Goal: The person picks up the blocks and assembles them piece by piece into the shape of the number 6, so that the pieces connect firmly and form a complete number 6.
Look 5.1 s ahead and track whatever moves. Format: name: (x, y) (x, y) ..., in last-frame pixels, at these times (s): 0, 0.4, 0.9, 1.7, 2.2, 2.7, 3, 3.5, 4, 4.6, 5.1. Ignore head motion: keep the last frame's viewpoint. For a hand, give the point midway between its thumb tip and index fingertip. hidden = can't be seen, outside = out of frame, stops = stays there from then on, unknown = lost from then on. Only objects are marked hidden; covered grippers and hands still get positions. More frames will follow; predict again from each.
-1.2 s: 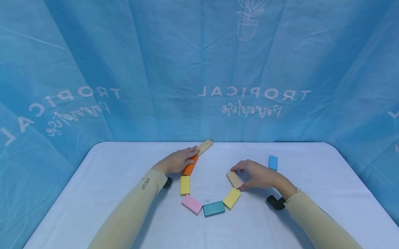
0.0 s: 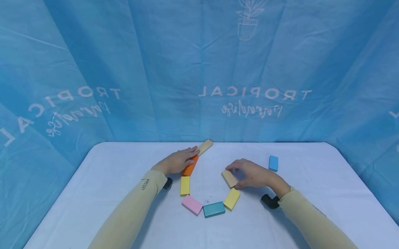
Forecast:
right hand: (225, 178) (227, 177) (231, 190) (228, 199) (228, 198) (227, 198) (230, 193) (247, 175) (262, 164) (267, 161) (268, 163)

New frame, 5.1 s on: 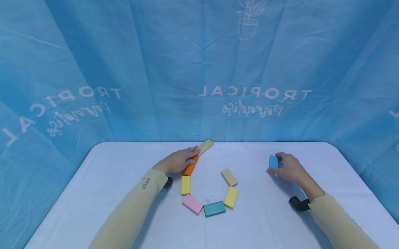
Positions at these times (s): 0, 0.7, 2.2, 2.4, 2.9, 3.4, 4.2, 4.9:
light blue block: (274, 163) (272, 161) (240, 163) (234, 166) (222, 170) (212, 173) (205, 176) (204, 177)
right hand: (268, 162) (266, 160) (233, 163) (227, 165) (215, 169) (206, 172) (199, 176) (200, 176)

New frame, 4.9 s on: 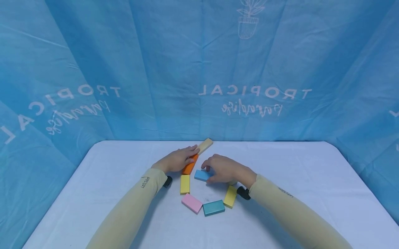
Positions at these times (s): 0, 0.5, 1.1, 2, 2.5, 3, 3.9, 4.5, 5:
right hand: (200, 175) (201, 175) (198, 173) (206, 167) (220, 168) (225, 172) (225, 176) (226, 174) (221, 172)

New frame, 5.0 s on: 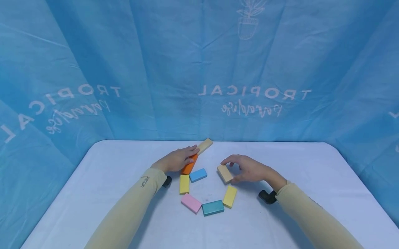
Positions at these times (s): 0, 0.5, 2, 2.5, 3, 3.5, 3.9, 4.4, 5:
plain wooden block: (225, 174) (219, 174) (215, 176) stops
right hand: (221, 172) (216, 173) (211, 175) (212, 174) (221, 177) (225, 184) (227, 190) (225, 195) (225, 197)

